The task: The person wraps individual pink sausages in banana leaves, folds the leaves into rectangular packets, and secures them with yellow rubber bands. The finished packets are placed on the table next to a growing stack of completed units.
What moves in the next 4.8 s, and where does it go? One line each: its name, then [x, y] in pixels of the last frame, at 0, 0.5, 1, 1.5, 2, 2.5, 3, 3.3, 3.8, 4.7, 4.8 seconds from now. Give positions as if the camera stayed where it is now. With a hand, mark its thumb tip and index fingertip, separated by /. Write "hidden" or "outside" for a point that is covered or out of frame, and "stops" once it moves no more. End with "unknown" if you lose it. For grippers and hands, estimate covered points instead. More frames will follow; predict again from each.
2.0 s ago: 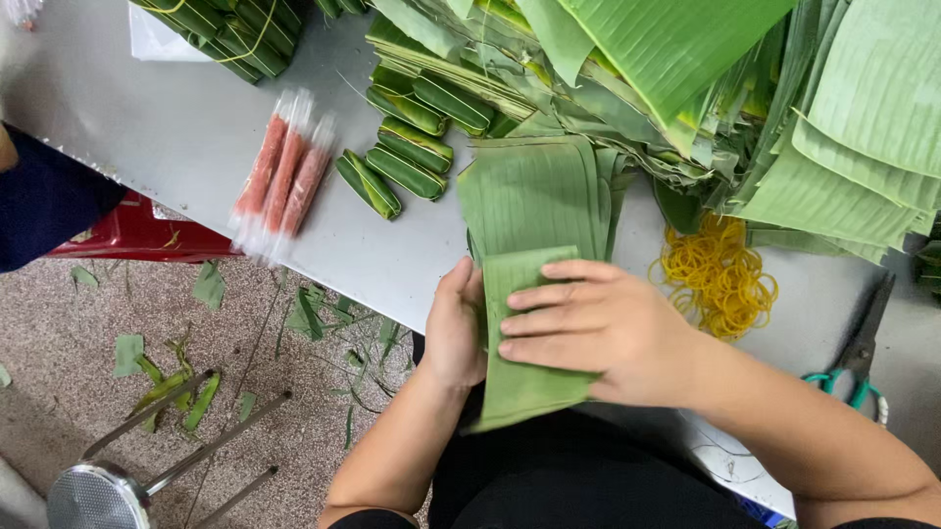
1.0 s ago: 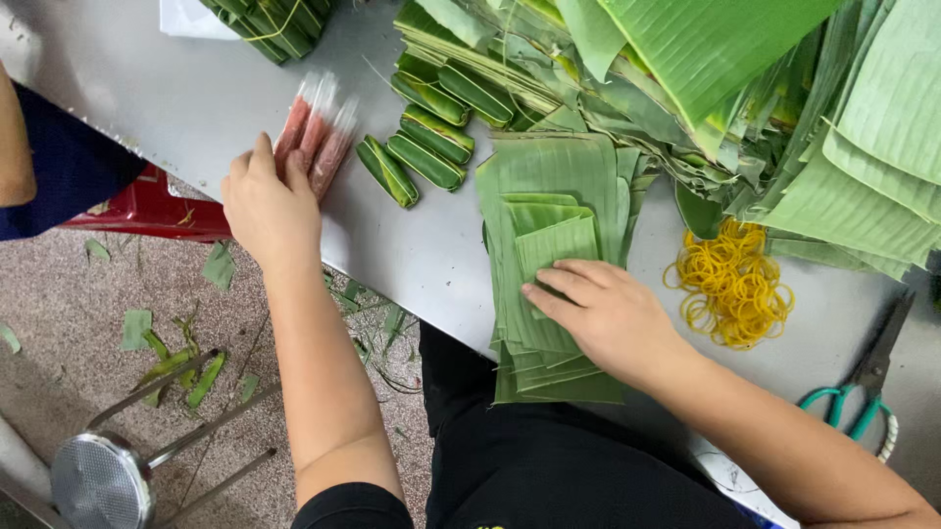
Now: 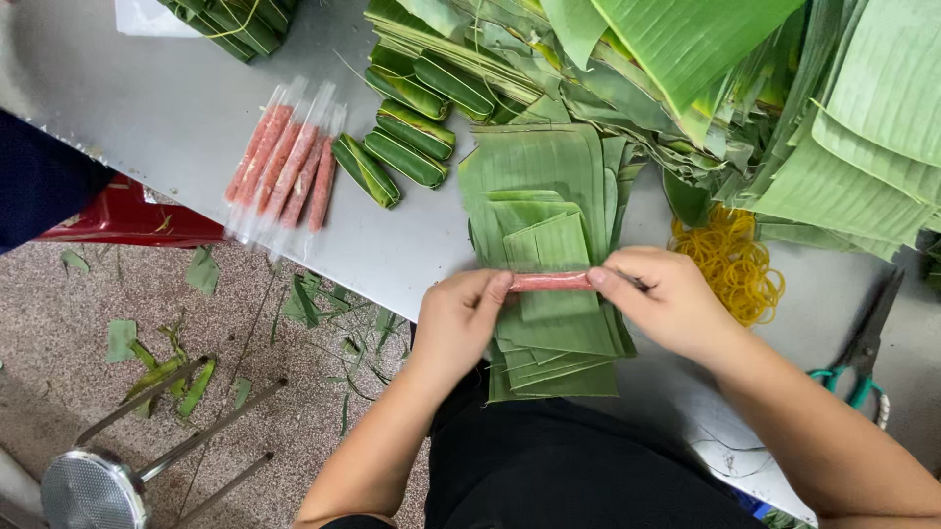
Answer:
folded banana leaf pieces, rolled into a packet: [541, 257] [546, 249] [540, 238] [525, 242] [552, 257] [538, 263] [526, 228] [525, 196] [544, 296] [565, 290] [566, 291]
rectangular banana leaf sheet: [538, 173] [538, 173] [538, 173] [538, 173] [538, 173] [546, 220] [535, 180] [532, 162] hidden hidden hidden
left hand: [507, 281]/[512, 282] [545, 317]/[538, 283] [535, 279]/[527, 253] [550, 358]/[551, 328] [535, 268]/[533, 238] [532, 281]/[523, 256] [522, 247]/[515, 220] [528, 221]/[516, 170] [562, 325]/[560, 270] [560, 358]/[553, 256] [565, 348]/[563, 267]
right hand: [593, 279]/[607, 291] [583, 309]/[572, 273] [559, 277]/[557, 245] [559, 276]/[538, 241] [569, 272]/[578, 241] [555, 280]/[553, 250] [541, 244]/[541, 213] [546, 217]/[544, 180] [567, 274]/[539, 232] [573, 360]/[562, 285] [568, 355]/[556, 284]

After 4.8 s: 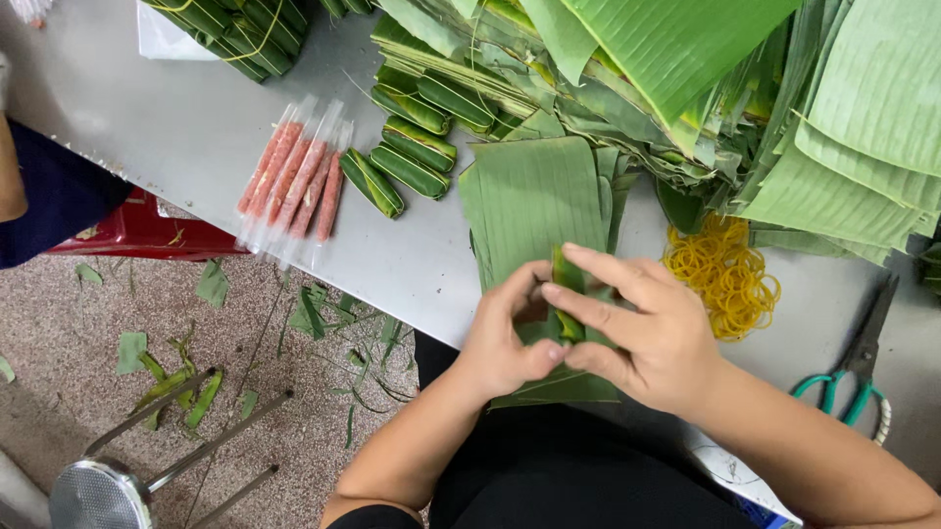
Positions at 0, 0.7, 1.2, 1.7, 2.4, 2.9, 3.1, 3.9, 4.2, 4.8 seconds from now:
folded banana leaf pieces, rolled into a packet: [568, 297] [585, 345] [599, 344] [606, 355] [602, 344] [543, 282] [562, 292] [556, 311] [566, 304] [444, 226]
yellow rubber band: hidden hidden hidden hidden [622, 291] [555, 323] [549, 313] [595, 317] [592, 314] hidden
left hand: [567, 352]/[565, 274] [570, 351]/[611, 322] [585, 387]/[609, 299] [606, 394]/[601, 304] [594, 417]/[610, 284] [566, 343]/[532, 230] [564, 357]/[566, 238] [589, 357]/[536, 257] [582, 366]/[566, 245] [465, 270]/[413, 182]
right hand: [570, 359]/[557, 290] [561, 370]/[555, 332] [611, 321]/[593, 311] [620, 310]/[583, 308] [643, 314]/[643, 306] [598, 390]/[589, 369] [581, 357]/[590, 350] [590, 338]/[554, 304] [585, 340]/[564, 280] [618, 150]/[630, 108]

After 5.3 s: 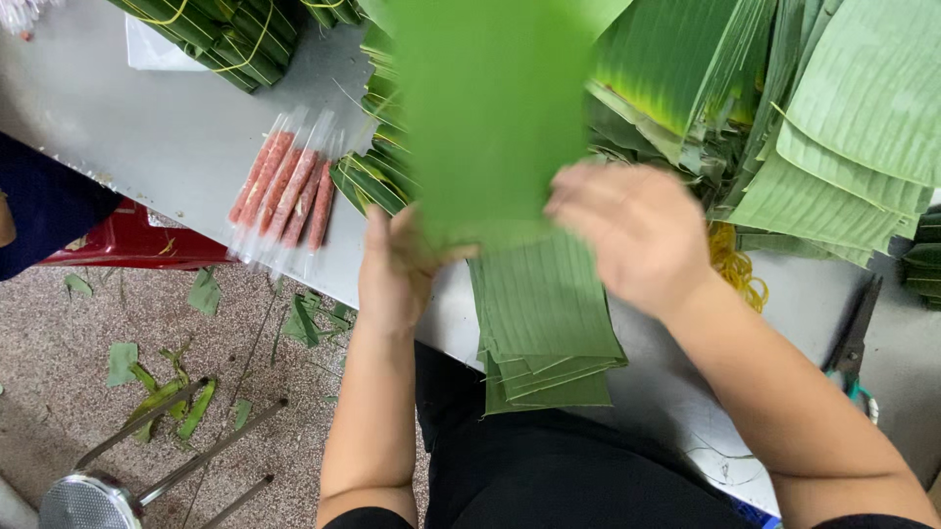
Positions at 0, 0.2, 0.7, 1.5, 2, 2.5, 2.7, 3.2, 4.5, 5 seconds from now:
large glossy green banana leaf, rolled into a packet: [497, 118] [441, 187] [428, 207] [381, 173] [426, 182] [446, 190] [429, 247] [385, 196] [475, 196] [553, 356]
pale rounded banana leaf piece: [498, 27] [498, 27] [478, 32] [483, 237] [552, 246] [587, 233] [573, 264] [563, 275] [512, 273] hidden
left hand: [376, 204]/[434, 178] [376, 210]/[427, 182] [438, 288]/[440, 265] [478, 273]/[459, 227] [475, 265]/[476, 238] [414, 256]/[470, 215] [503, 279]/[510, 259] [455, 232]/[475, 208] [513, 304]/[508, 266] [547, 303]/[569, 281]
right hand: [595, 211]/[562, 208] [546, 271]/[525, 246] [477, 103]/[471, 47] [545, 325]/[521, 326] [569, 309]/[561, 294] [558, 337]/[550, 305] [555, 318]/[551, 275] [606, 355]/[579, 326] [494, 342]/[509, 259] [583, 429]/[555, 368]

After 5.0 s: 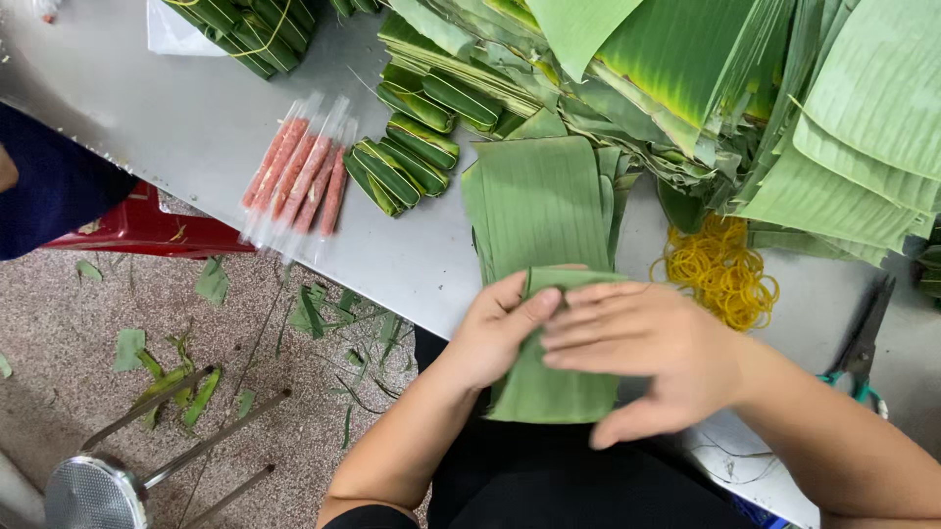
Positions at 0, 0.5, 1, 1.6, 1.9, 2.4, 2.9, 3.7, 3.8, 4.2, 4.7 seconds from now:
pink sausage in plastic sleeve: [332, 193] [332, 193] [337, 180] [521, 279] [545, 280] [552, 280] [550, 247] hidden hidden hidden hidden
large glossy green banana leaf, rolled into a packet: [556, 345] [559, 346] [543, 247] [552, 242] [552, 242] [552, 244] [548, 230] [536, 234] [542, 261] [562, 263] [544, 260]
left hand: [551, 294]/[573, 273] [553, 353]/[531, 243] [353, 196]/[329, 181] [505, 279]/[514, 264] [501, 270]/[521, 265] [547, 314]/[539, 278] [545, 253]/[534, 241] [540, 361]/[548, 326] [545, 363]/[546, 330] [548, 272]/[543, 253] [542, 277]/[535, 249]
right hand: [585, 418]/[558, 357] [551, 332]/[571, 302] [541, 309]/[520, 280] [571, 294]/[564, 272] [588, 295]/[586, 282] [574, 313]/[572, 283] [571, 278]/[568, 253] [566, 264]/[552, 235] [568, 287]/[551, 257] [578, 278]/[580, 246] [564, 274]/[558, 244]

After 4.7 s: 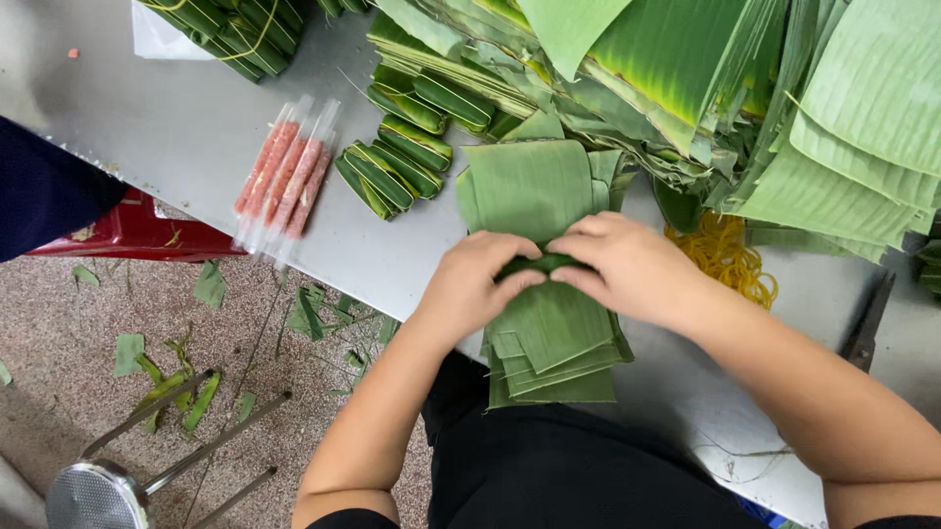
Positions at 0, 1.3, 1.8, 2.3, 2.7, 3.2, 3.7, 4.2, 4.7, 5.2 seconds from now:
large glossy green banana leaf, rolled into a packet: [541, 264] [542, 288] [538, 296] [568, 321] [582, 357] [583, 357] [578, 333] [580, 350] [584, 358] [538, 306]
yellow rubber band: hidden hidden hidden hidden hidden hidden hidden hidden [603, 299] [562, 308]
left hand: [540, 282]/[532, 254] [551, 313]/[539, 259] [548, 318]/[539, 264] [567, 388]/[555, 267] [575, 377]/[590, 307] [569, 372]/[580, 311] [557, 365]/[581, 289] [585, 393]/[566, 291] [581, 430]/[579, 292] [553, 356]/[534, 253]
right hand: [561, 279]/[556, 249] [568, 277]/[549, 220] [562, 364]/[539, 304] [571, 366]/[558, 292] [574, 382]/[557, 335] [560, 397]/[557, 338] [599, 306]/[579, 298] [643, 289]/[637, 263] [621, 317]/[621, 295] [603, 348]/[592, 351]

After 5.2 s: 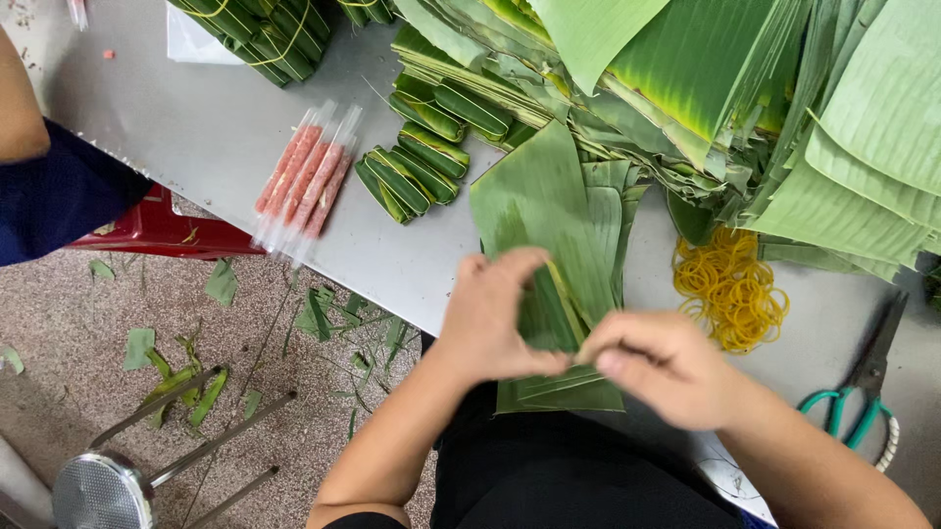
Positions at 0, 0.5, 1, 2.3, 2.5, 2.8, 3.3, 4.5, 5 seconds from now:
large glossy green banana leaf, rolled into a packet: [550, 309] [492, 261] [541, 330] [397, 152] [406, 166] stops
light green banana leaf piece: [591, 35] [591, 35] [591, 35] [584, 26] [512, 111] [549, 273] [514, 219] [366, 239] [547, 304]
yellow rubber band: [570, 312] [526, 319] [590, 293] hidden hidden hidden hidden hidden hidden
left hand: [559, 360]/[543, 256] [498, 285]/[511, 223] [588, 360]/[523, 284] [467, 239]/[449, 173] [569, 285]/[521, 206] [533, 313]/[521, 285] [459, 258]/[450, 227] [372, 233]/[371, 211] [548, 330]/[553, 304]
right hand: [610, 352]/[599, 355] [554, 380]/[556, 364] [581, 321]/[556, 267] [551, 183]/[575, 107] [507, 343]/[511, 261] [589, 281]/[611, 203] [610, 260]/[589, 239] [755, 226]/[711, 247] [557, 296]/[553, 231]

